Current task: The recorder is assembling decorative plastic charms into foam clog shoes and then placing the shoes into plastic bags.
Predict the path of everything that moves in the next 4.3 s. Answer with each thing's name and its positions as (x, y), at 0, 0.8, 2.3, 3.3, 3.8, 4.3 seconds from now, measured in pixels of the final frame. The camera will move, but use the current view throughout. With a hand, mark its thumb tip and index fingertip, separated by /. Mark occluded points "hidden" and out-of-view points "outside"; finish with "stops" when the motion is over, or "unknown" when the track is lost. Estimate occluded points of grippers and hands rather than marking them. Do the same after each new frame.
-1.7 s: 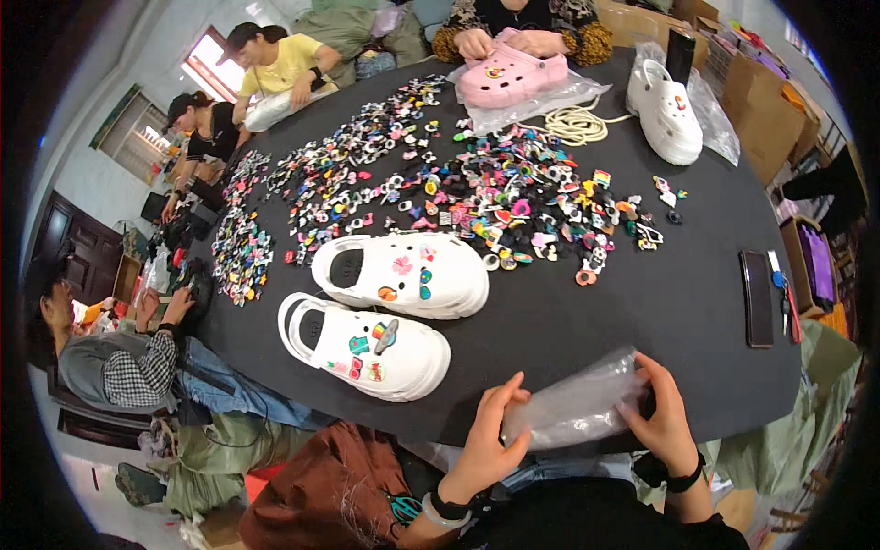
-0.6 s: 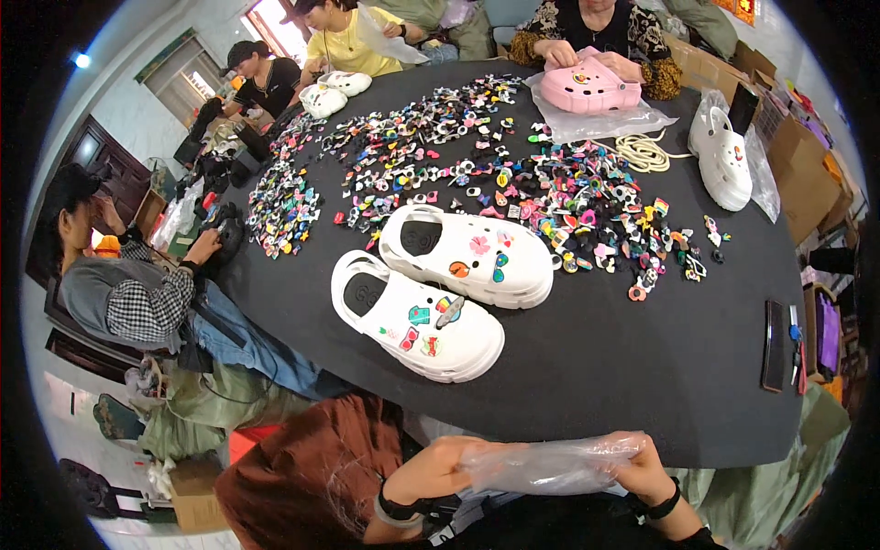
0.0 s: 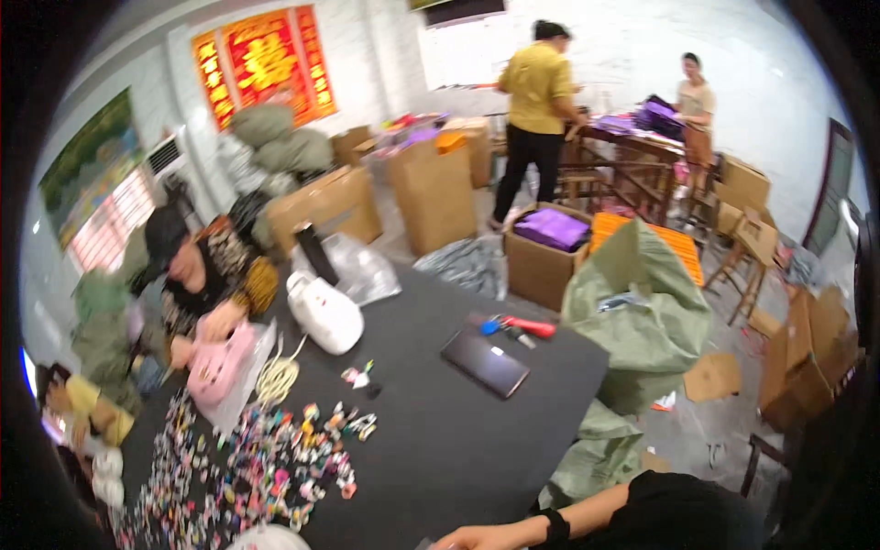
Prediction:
folded clear plastic bag: (424, 544) hidden outside outside outside outside

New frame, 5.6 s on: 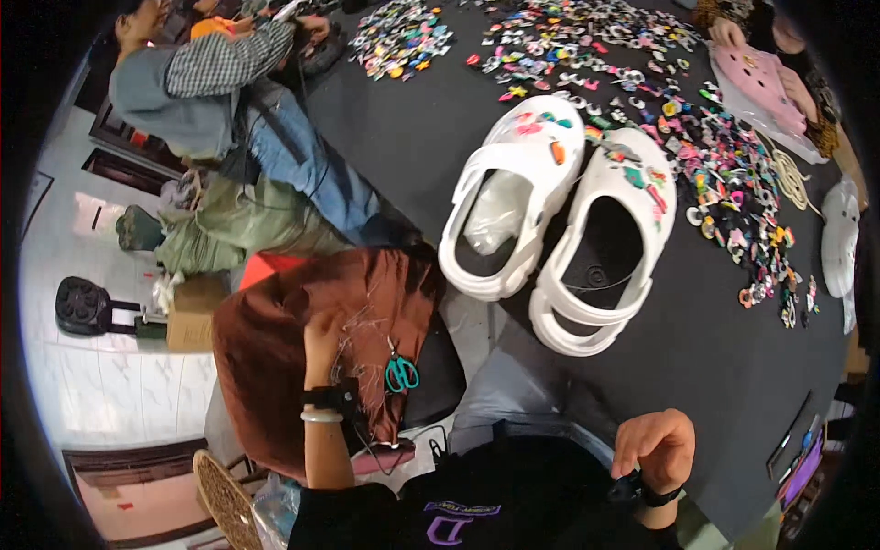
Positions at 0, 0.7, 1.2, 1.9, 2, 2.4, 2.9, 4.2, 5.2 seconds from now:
teal-handled scissors: (399, 367) (397, 369) (377, 353) (428, 368) (414, 360) (451, 339) (440, 345) (370, 372) (411, 375)
thin plastic tag string: (602, 287) (602, 287) (602, 287) (602, 287) (602, 287) (590, 269) (572, 270) (552, 300) (552, 300)
left hand: (340, 316)/(342, 313) (405, 380)/(394, 373) (378, 368)/(375, 354) (403, 414)/(425, 339) (395, 403)/(413, 333) (449, 373)/(442, 321) (414, 363)/(430, 327) (375, 371)/(365, 364) (382, 348)/(369, 336)
right hand: (686, 451)/(645, 448) (534, 416)/(531, 392) (504, 367)/(503, 316) (518, 333)/(534, 324) (520, 333)/(534, 324) (519, 364)/(521, 339) (508, 369)/(518, 338) (484, 479)/(474, 471) (502, 460)/(487, 456)

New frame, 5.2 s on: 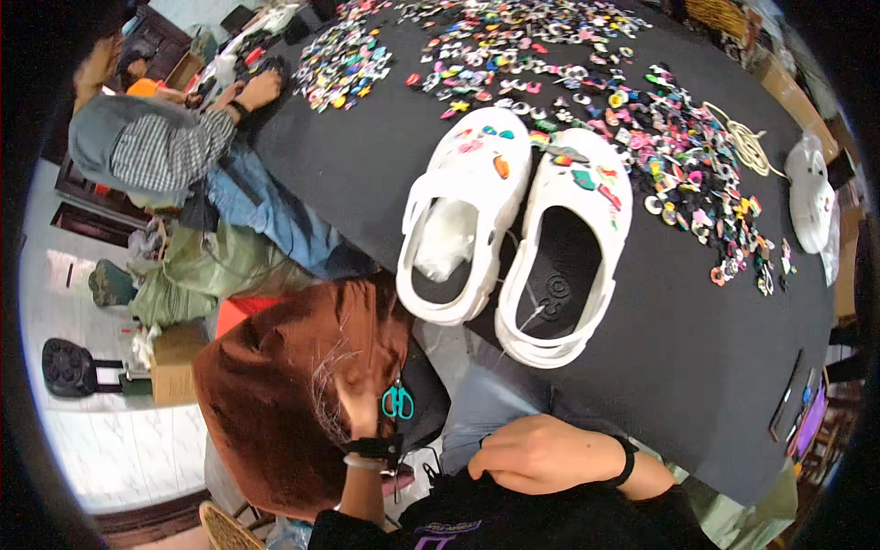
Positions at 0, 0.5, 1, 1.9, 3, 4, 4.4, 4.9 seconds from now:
white clog with pink flower charm: (465, 206) (486, 188) (483, 192) (476, 182) (476, 182) (476, 182) (476, 182) (491, 161)
left hand: (366, 374)/(352, 364) (477, 264)/(493, 243) (447, 218)/(452, 212) (511, 315)/(531, 304) (299, 399)/(278, 397) (377, 331)/(335, 284) (447, 308)/(414, 253) (503, 244)/(496, 193)
right hand: (497, 473)/(482, 472) (512, 479)/(503, 471) (518, 477)/(509, 468) (501, 487)/(481, 485) (716, 505)/(643, 531) unknown

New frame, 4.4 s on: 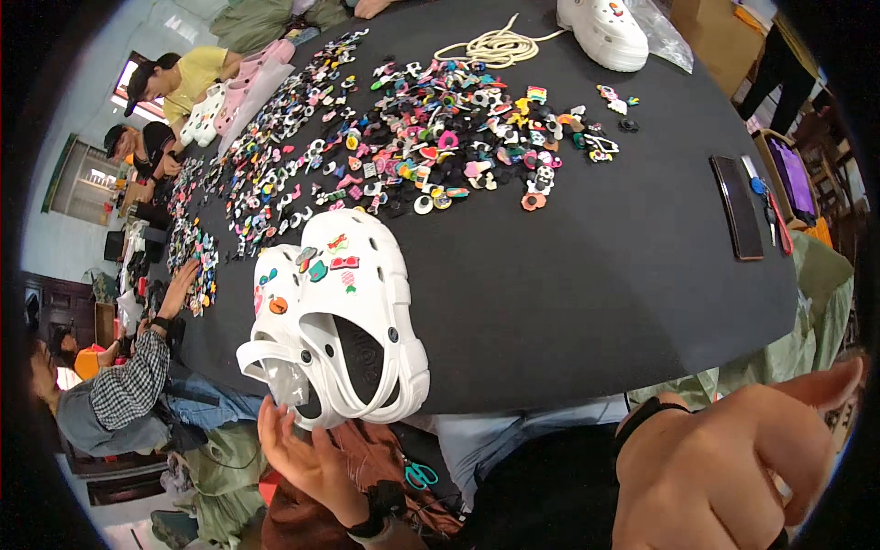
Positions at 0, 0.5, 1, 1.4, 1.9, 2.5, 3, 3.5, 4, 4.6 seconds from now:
white clog with pink flower charm: (279, 323) (277, 308) (273, 307) (297, 288) (305, 307) (295, 288) stops
white clog with teal and grey charms: (360, 309) (360, 307) (356, 310) (365, 344) (303, 385) (288, 366) (289, 360) (286, 364) (287, 364) (292, 358)
round yellow-orange charm: hidden hidden hidden hidden hidden hidden hidden (376, 198) (362, 168) (357, 186)
left hand: (313, 425)/(268, 410) (320, 356)/(281, 337) (331, 346)/(282, 310) (297, 375)/(294, 351) (247, 353)/(253, 348) (241, 343)/(235, 335) (244, 327)/(263, 341) (249, 332)/(262, 346) (246, 331)/(262, 338) (246, 315)/(260, 318)

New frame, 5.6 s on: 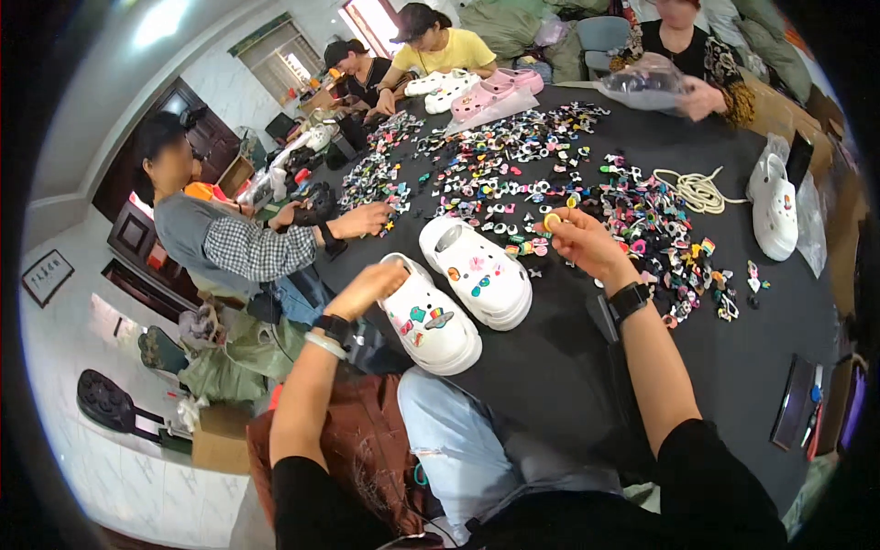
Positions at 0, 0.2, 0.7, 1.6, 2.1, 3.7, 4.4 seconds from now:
white clog with pink flower charm: (477, 274) (477, 274) (487, 284) (503, 320) (505, 321) (493, 329) (499, 323)
round yellow-orange charm: (553, 221) (526, 231) (508, 254) (515, 298) (515, 298) (490, 307) (508, 300)
left hand: (399, 263)/(409, 277) (387, 233)/(394, 234) (488, 248)/(473, 250) (500, 297)/(500, 296) (500, 298)/(507, 294) (481, 302)/(493, 284) (497, 302)/(500, 285)
right hand: (553, 221)/(545, 219) (525, 230)/(521, 229) (509, 252)/(505, 251) (519, 299)/(514, 297) (518, 298)/(515, 295) (495, 309)/(490, 253) unknown

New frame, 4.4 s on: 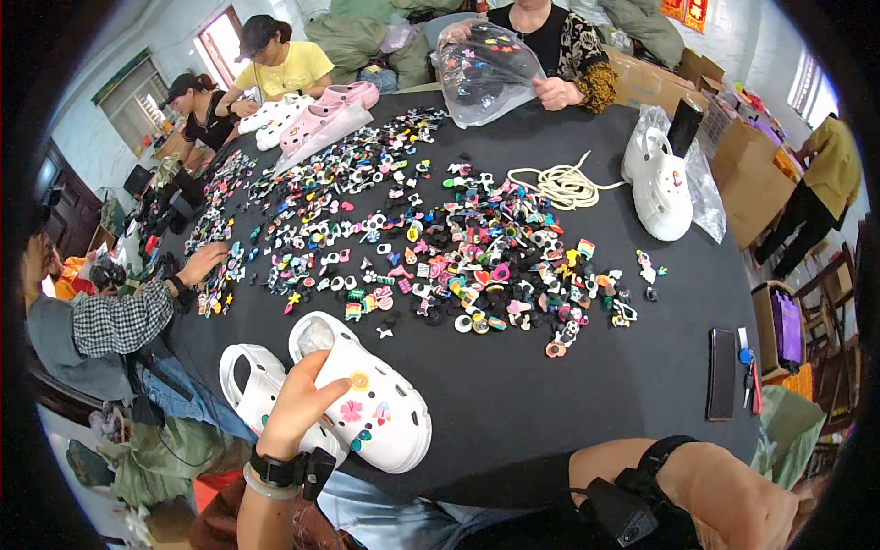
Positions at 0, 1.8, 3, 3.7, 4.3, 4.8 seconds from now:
yellow charm with black markings: hidden hidden hidden (387, 228) (329, 335) (333, 352)
left hand: (350, 383)/(349, 359) (350, 383)/(348, 359) (351, 377)/(343, 353) (361, 368)/(354, 351) (361, 370)/(361, 353) (338, 378)/(317, 355)

